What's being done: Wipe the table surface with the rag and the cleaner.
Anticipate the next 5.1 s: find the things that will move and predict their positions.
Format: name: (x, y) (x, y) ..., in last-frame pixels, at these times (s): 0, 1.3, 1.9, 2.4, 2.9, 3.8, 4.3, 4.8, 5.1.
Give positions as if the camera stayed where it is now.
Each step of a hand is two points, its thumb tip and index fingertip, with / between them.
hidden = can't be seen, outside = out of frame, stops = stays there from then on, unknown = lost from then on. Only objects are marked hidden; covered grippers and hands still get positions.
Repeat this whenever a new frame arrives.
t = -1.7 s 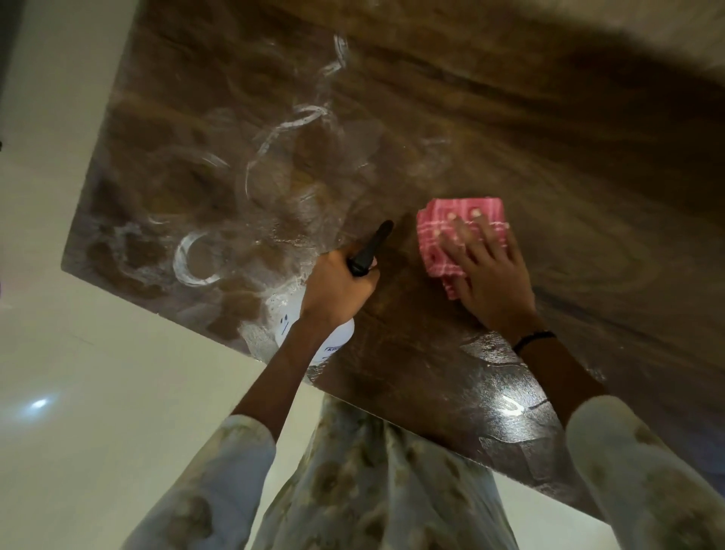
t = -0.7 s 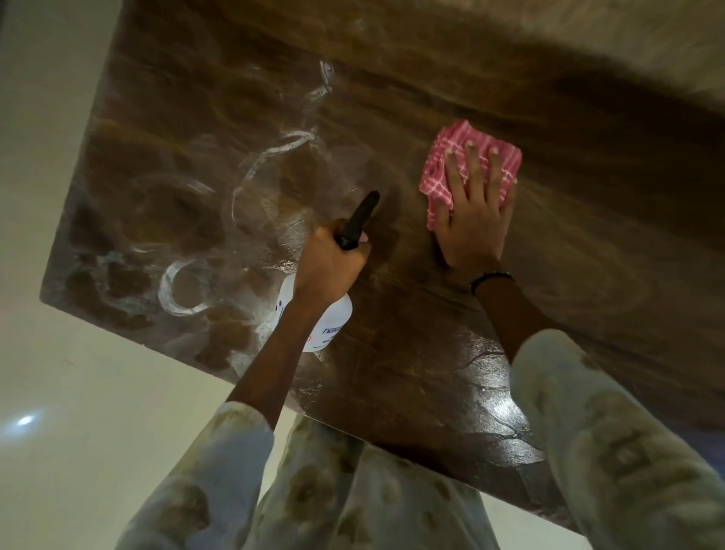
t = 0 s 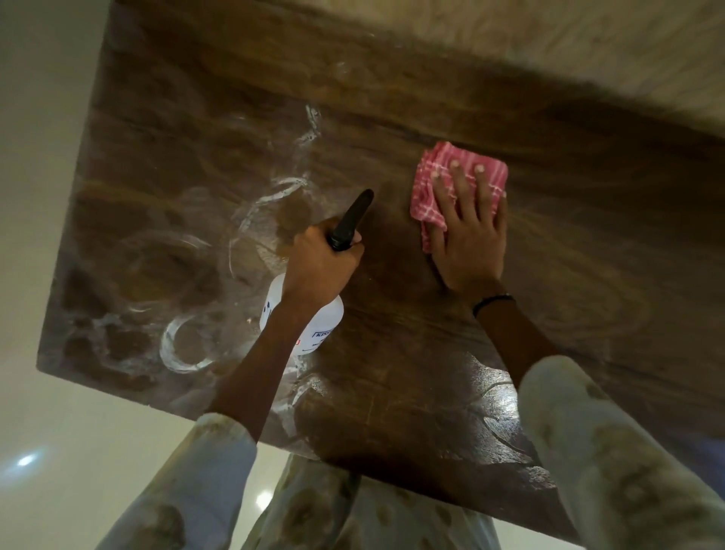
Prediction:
pink checked rag: (459, 189) (491, 149) (424, 150) (401, 83) (413, 159) (320, 190) (308, 136) (378, 123) (389, 94)
white spray bottle with black nozzle: (312, 293) (332, 210) (286, 210) (267, 215) (242, 263) (226, 281) (214, 285) (240, 208) (251, 185)
left hand: (357, 239)/(358, 235) (390, 165)/(384, 167) (340, 153)/(334, 161) (317, 157)/(310, 167) (295, 213)/(291, 224) (272, 229)/(267, 238) (259, 230)/(254, 239) (296, 150)/(292, 155) (298, 124)/(289, 118)
right hand: (433, 220)/(441, 178) (465, 175)/(476, 132) (410, 185)/(406, 145) (377, 120)/(382, 74) (393, 189)/(398, 146) (315, 226)/(304, 187) (293, 174)/(290, 131) (364, 157)/(361, 113) (372, 129)/(373, 80)

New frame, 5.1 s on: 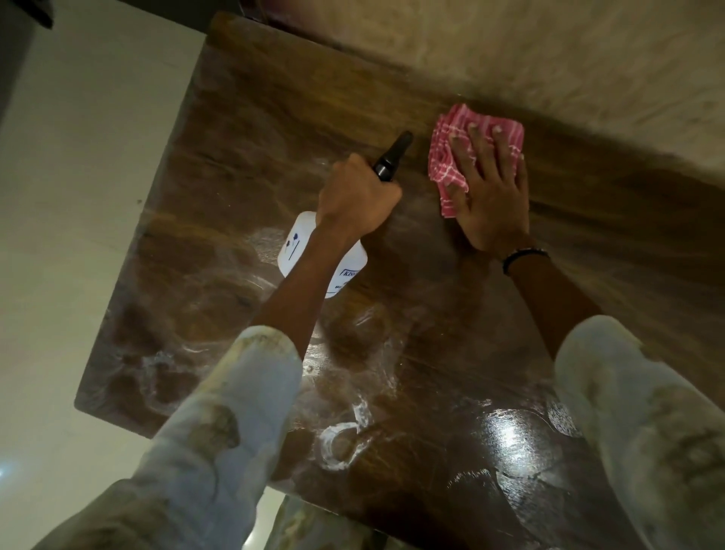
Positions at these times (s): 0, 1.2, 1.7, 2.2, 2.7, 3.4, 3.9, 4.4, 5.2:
pink checked rag: (476, 153) (419, 99) (409, 197) (433, 259) (455, 281) (421, 312) (355, 341) (419, 384) (365, 377)
white spray bottle with black nozzle: (333, 234) (265, 245) (275, 265) (295, 394) (312, 437) (304, 461) (303, 481) (299, 538) outside
left hand: (392, 179)/(378, 170) (315, 181)/(304, 186) (321, 202)/(313, 211) (357, 340)/(357, 335) (362, 385)/(357, 378) (347, 393)/(345, 400) (343, 415)/(342, 421) (346, 478)/(338, 481) (306, 490)/(305, 472)
right hand: (454, 184)/(460, 138) (391, 127)/(401, 84) (397, 231)/(390, 189) (418, 291)/(412, 248) (443, 315)/(436, 271) (416, 346)/(400, 306) (360, 380)/(337, 344) (410, 420)/(397, 378) (350, 411)/(346, 368)

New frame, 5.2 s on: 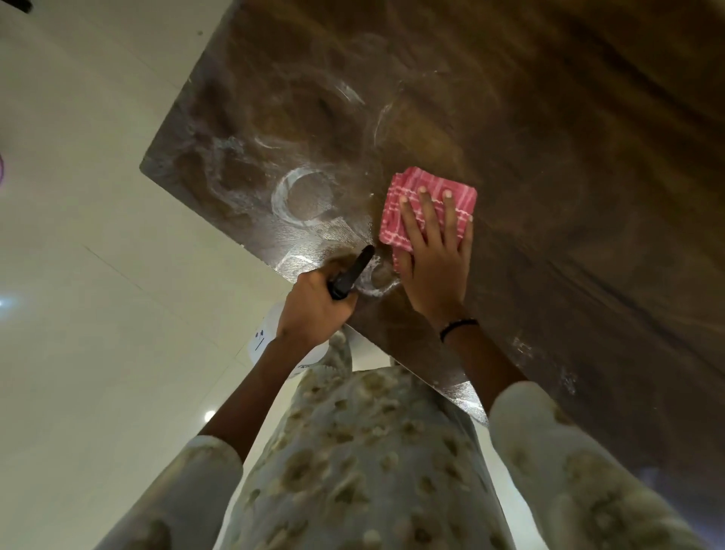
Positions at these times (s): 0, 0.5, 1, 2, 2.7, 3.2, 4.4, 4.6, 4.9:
pink checked rag: (427, 213) (423, 252) (390, 303) (322, 265) (293, 230) (350, 228) (326, 199) (384, 127) (320, 140)
white spray bottle with black nozzle: (300, 325) (256, 331) (248, 339) (216, 341) (190, 328) (195, 309) (198, 215) (212, 208) (231, 189)
left hand: (351, 287)/(351, 277) (309, 298)/(314, 289) (300, 310)/(308, 296) (262, 305)/(261, 303) (236, 296)/(239, 288) (240, 279)/(249, 269) (257, 179)/(253, 181) (263, 163)/(267, 162) (285, 155)/(279, 149)
right hand: (402, 241)/(409, 202) (406, 280)/(407, 239) (379, 329)/(374, 292) (304, 292)/(303, 258) (280, 257)/(276, 223) (335, 254)/(337, 216) (319, 229)/(310, 191) (361, 156)/(371, 114) (304, 171)/(304, 139)

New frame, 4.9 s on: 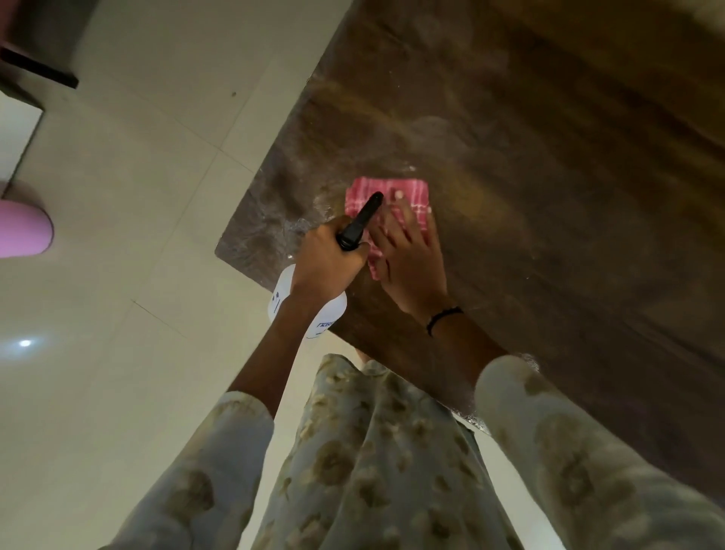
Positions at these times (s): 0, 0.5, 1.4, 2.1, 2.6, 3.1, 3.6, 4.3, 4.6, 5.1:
pink checked rag: (389, 219) (512, 174) (440, 126) (439, 89) (545, 60) outside (508, 32) (546, 10) outside outside
white spray bottle with black nozzle: (317, 280) (364, 241) (362, 197) (343, 137) (365, 92) (358, 78) (352, 63) (372, 27) (395, 21) outside
left hand: (365, 243)/(361, 240) (421, 196)/(411, 202) (412, 156)/(406, 151) (402, 92)/(388, 101) (430, 58)/(422, 59) (421, 35)/(409, 37) (414, 10)/(399, 29) outside outside outside
right hand: (375, 250)/(372, 218) (486, 202)/(497, 161) (418, 159)/(419, 125) (417, 121)/(421, 82) (514, 89)/(534, 44) (508, 21)/outside (485, 70)/(494, 19) (520, 44)/outside (558, 27)/outside outside

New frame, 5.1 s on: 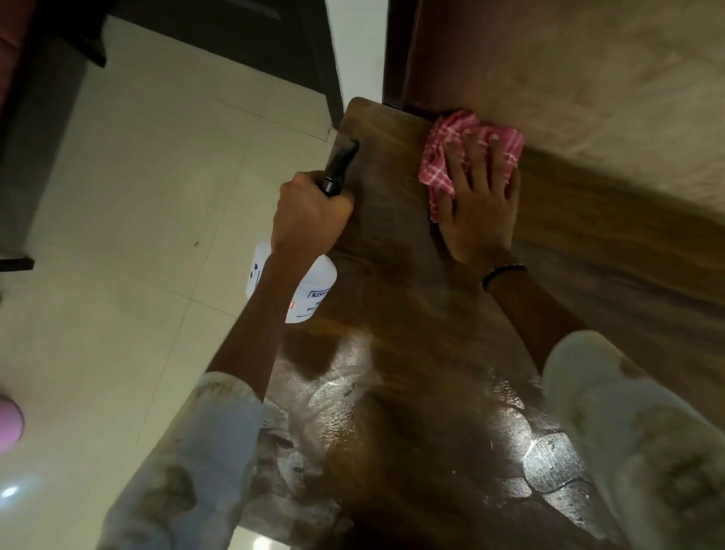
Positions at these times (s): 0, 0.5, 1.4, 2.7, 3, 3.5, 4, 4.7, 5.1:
pink checked rag: (470, 160) (366, 150) (410, 189) (384, 297) (334, 338) (336, 239) (310, 309) (355, 336) (385, 423)
white spray bottle with black nozzle: (299, 252) (260, 273) (245, 351) (252, 458) (240, 461) (237, 456) (233, 474) outside outside
left hand: (345, 190)/(341, 200) (302, 208)/(291, 228) (292, 286)/(289, 301) (295, 396)/(290, 412) (283, 397)/(281, 399) (274, 387)/(274, 393) (274, 405)/(273, 410) (299, 495)/(302, 493) (312, 520)/(310, 537)
right hand: (442, 186)/(454, 142) (345, 182)/(351, 139) (391, 220)/(395, 177) (363, 331)/(366, 286) (322, 374)/(317, 332) (319, 275)/(321, 232) (311, 340)/(295, 306) (351, 370)/(340, 330) (378, 461)/(368, 420)

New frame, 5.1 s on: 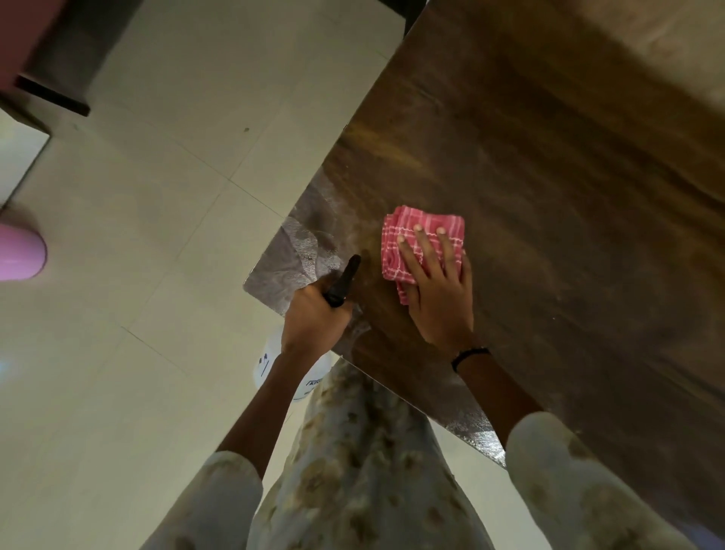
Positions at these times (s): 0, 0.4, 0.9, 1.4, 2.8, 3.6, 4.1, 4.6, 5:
pink checked rag: (423, 248) (420, 243) (342, 190) (366, 172) (399, 341) (285, 255) (311, 289) (427, 308) (304, 274)
white spray bottle with black nozzle: (302, 340) (292, 329) (275, 316) (265, 323) (262, 401) (205, 365) (197, 349) (243, 280) (229, 282)
left hand: (346, 301)/(345, 306) (331, 282)/(330, 289) (314, 263)/(312, 263) (301, 265)/(302, 270) (305, 362)/(303, 364) (237, 320)/(238, 320) (231, 303)/(236, 299) (274, 231)/(279, 225) (266, 240)/(271, 234)
right hand: (406, 283)/(408, 242) (402, 273)/(405, 234) (327, 223)/(323, 183) (351, 203)/(348, 161) (382, 366)/(386, 328) (268, 283)/(267, 250) (320, 318)/(301, 286) (403, 323)/(421, 291) (283, 297)/(284, 265)

